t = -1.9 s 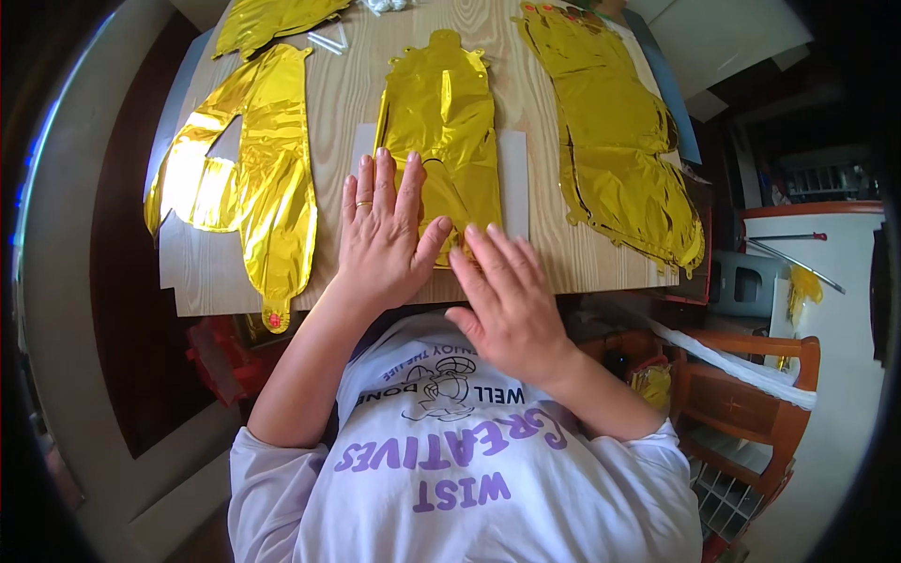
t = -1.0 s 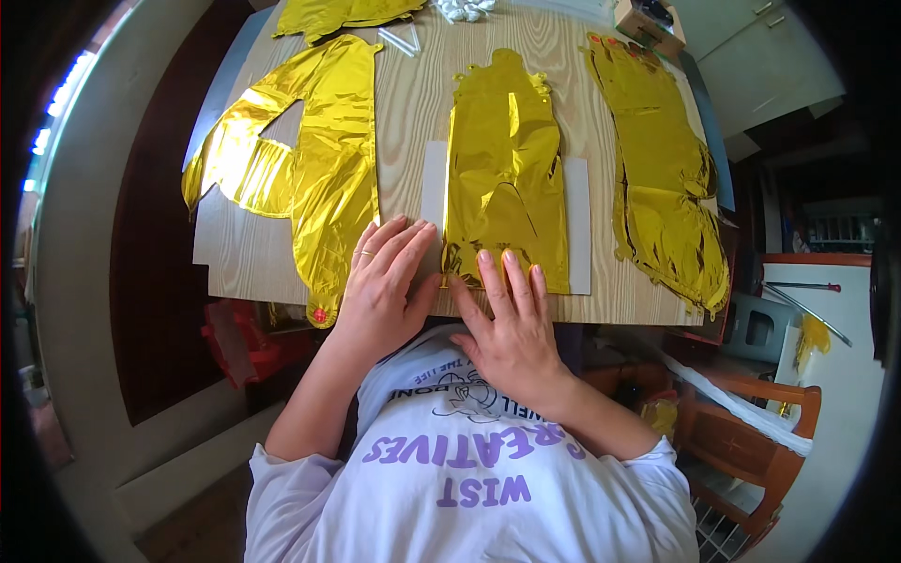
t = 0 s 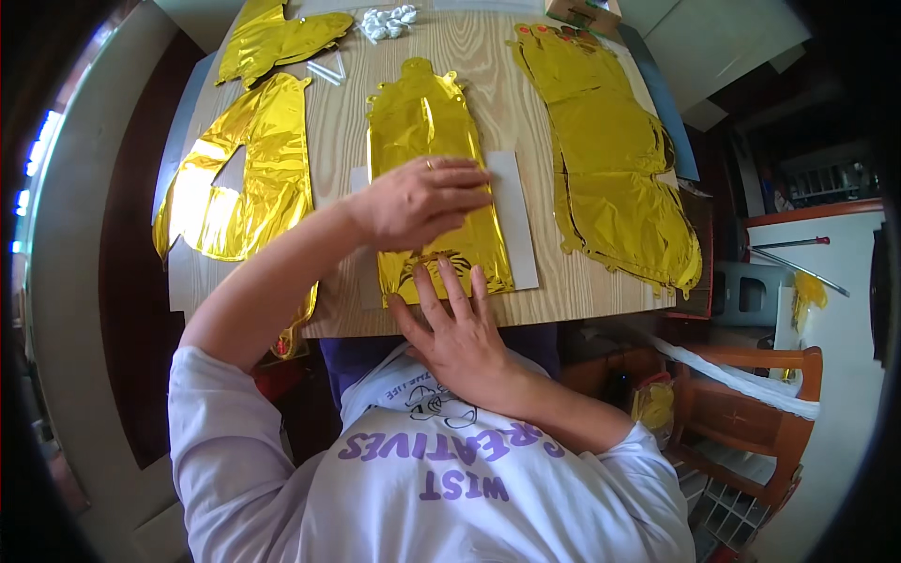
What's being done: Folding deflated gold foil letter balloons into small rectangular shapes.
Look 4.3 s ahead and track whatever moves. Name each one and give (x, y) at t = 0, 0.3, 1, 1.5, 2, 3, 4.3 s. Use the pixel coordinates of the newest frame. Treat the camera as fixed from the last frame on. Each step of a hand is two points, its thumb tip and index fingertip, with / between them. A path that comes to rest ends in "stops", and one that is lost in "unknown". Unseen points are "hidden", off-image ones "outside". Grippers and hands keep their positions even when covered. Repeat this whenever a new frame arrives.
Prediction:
folded gold foil balloon: (432, 172) (428, 180) (424, 171) (423, 193) (422, 214) (431, 197) (454, 267)
gray cardboard sheet: (442, 229) (442, 229) (442, 229) (442, 229) (442, 229) (466, 260) (467, 324)
left hand: (459, 219)/(487, 195) (425, 120)/(441, 89) (441, 257)/(405, 194) unknown
right hand: (414, 343)/(394, 299) (412, 346)/(392, 300) (439, 232)/(454, 173) (473, 213)/(500, 164) (500, 225)/(509, 186) (535, 187)/(531, 184) (530, 328)/(537, 261)

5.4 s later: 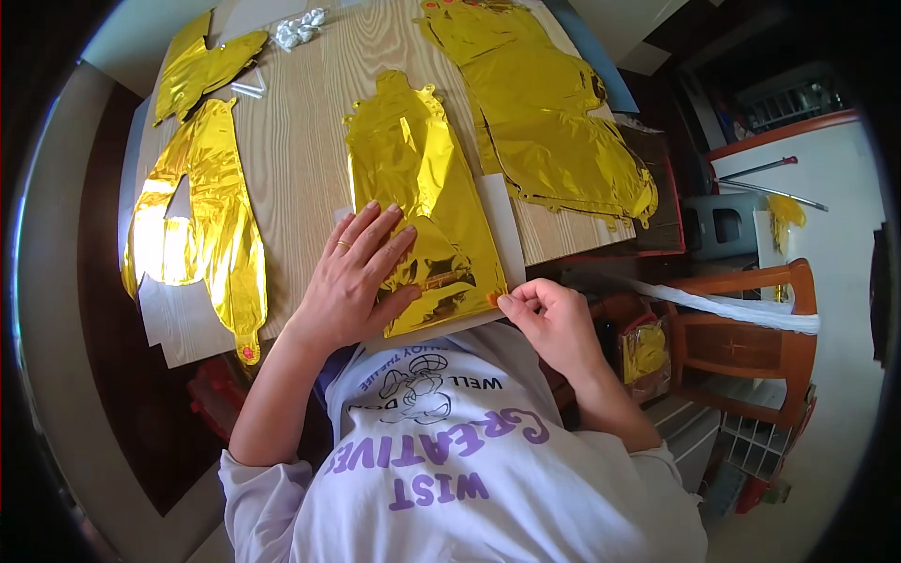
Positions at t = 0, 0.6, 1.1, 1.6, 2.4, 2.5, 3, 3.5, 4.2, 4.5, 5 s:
folded gold foil balloon: (417, 200) (423, 194) (407, 189) (424, 195) (411, 174) (410, 171) (411, 165) (407, 169) stops
gray cardboard sheet: (434, 263) (432, 259) (420, 249) (427, 252) (424, 237) stops
left hand: (411, 290)/(411, 227) (394, 270)/(387, 213) (480, 287)/(501, 252) (440, 230)/(458, 188) (432, 261)/(445, 216) (431, 260)/(447, 215) (464, 321)/(489, 260) (463, 319)/(493, 271) (409, 350)/(416, 295) stops
right hand: (502, 298)/(514, 304) (509, 283)/(509, 292) (505, 273)/(506, 282) (501, 272)/(508, 280) (507, 260)/(507, 236) (508, 262)/(499, 227) (505, 258)/(497, 223) (508, 259)/(497, 223) (507, 257)/(497, 223) (507, 258)/(499, 223) (417, 283)/(411, 217)

